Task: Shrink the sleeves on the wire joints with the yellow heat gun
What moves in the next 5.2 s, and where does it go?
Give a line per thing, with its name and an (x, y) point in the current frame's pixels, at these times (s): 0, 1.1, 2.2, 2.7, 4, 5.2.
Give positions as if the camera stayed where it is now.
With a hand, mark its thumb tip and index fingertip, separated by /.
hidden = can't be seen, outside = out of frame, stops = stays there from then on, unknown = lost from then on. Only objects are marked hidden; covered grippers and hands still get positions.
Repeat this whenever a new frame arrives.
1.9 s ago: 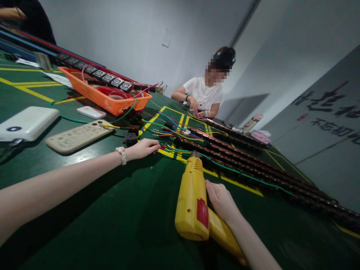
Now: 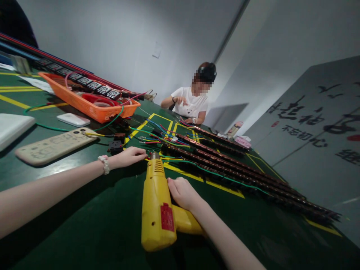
yellow heat gun: (158, 208) (188, 209) (151, 215) (181, 211) (144, 210) (187, 206)
right hand: (167, 179)/(171, 194) (198, 185)/(201, 202) (164, 182)/(164, 196) (191, 185)/(194, 203) (159, 179)/(160, 193) (198, 184)/(198, 201)

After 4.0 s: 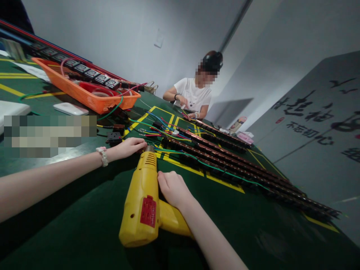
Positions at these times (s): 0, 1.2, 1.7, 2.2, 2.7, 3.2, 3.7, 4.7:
yellow heat gun: (142, 202) (186, 200) (182, 201) (147, 206) (143, 206) (174, 202) (180, 204) (145, 202)
left hand: (148, 145)/(143, 151) (146, 146)/(142, 152) (139, 148)/(143, 151) (137, 150)/(142, 149) (148, 146)/(145, 150) stops
right hand: (159, 172)/(159, 186) (198, 178)/(198, 195) (194, 179)/(193, 196) (163, 175)/(162, 190) (160, 176)/(160, 190) (187, 178)/(187, 195) (192, 180)/(189, 196) (161, 174)/(162, 189)

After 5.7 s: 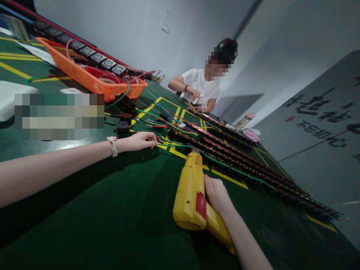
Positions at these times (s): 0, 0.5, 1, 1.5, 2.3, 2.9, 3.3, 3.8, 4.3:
yellow heat gun: (192, 194) (165, 194) (152, 193) (171, 192) (189, 192) (155, 193) (155, 193) (180, 190) (188, 191)
right hand: (203, 174)/(204, 190) (179, 170)/(177, 183) (169, 167)/(167, 181) (185, 169)/(183, 185) (201, 174)/(194, 182) (173, 169)/(170, 182) (172, 170)/(171, 183) (194, 171)/(192, 185) (201, 173)/(199, 186)

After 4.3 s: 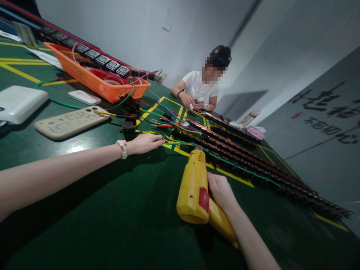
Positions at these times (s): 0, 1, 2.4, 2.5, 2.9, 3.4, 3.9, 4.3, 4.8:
yellow heat gun: (195, 190) (159, 194) (190, 192) (185, 193) (164, 191) (159, 192) (175, 191) (198, 191) (195, 194)
right hand: (207, 172)/(205, 185) (176, 168)/(175, 182) (203, 172)/(201, 186) (198, 171)/(196, 186) (179, 168)/(178, 181) (175, 167)/(174, 181) (190, 169)/(189, 185) (211, 175)/(208, 189) (208, 174)/(206, 188)

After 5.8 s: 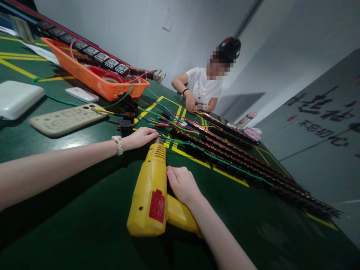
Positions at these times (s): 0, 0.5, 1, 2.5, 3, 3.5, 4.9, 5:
yellow heat gun: (150, 193) (167, 188) (196, 190) (152, 193) (155, 203) (159, 208) (156, 175) (156, 174)
bundle of colored wires with sleeves: (168, 140) (166, 137) (168, 140) (169, 140) (169, 141) (173, 141) (172, 130) (171, 131)
left hand: (159, 134)/(154, 141) (159, 135)/(153, 142) (159, 137)/(153, 144) (161, 135)/(154, 141) (159, 138)/(153, 144) (161, 144)/(164, 139) (165, 125)/(164, 123) (164, 125)/(164, 123)
right hand: (168, 167)/(168, 181) (182, 167)/(182, 182) (209, 173)/(208, 188) (169, 167)/(168, 180) (172, 172)/(172, 184) (174, 174)/(176, 189) (171, 155)/(169, 165) (171, 155)/(169, 166)

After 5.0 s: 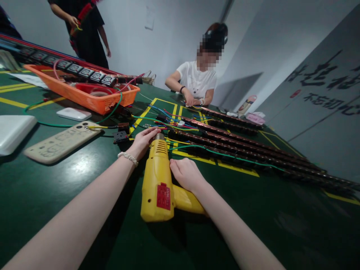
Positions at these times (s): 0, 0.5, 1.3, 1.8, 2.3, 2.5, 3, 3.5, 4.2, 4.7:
yellow heat gun: (158, 182) (168, 182) (190, 186) (176, 183) (155, 175) (154, 175) (168, 179) (188, 185) (172, 181) (153, 176)
right hand: (170, 160)/(171, 171) (180, 161)/(180, 174) (199, 162)/(200, 179) (187, 158)/(187, 172) (166, 152)/(169, 163) (166, 151)/(168, 161) (180, 157)/(181, 172) (200, 163)/(201, 180) (185, 160)/(184, 171) (168, 154)/(168, 165)

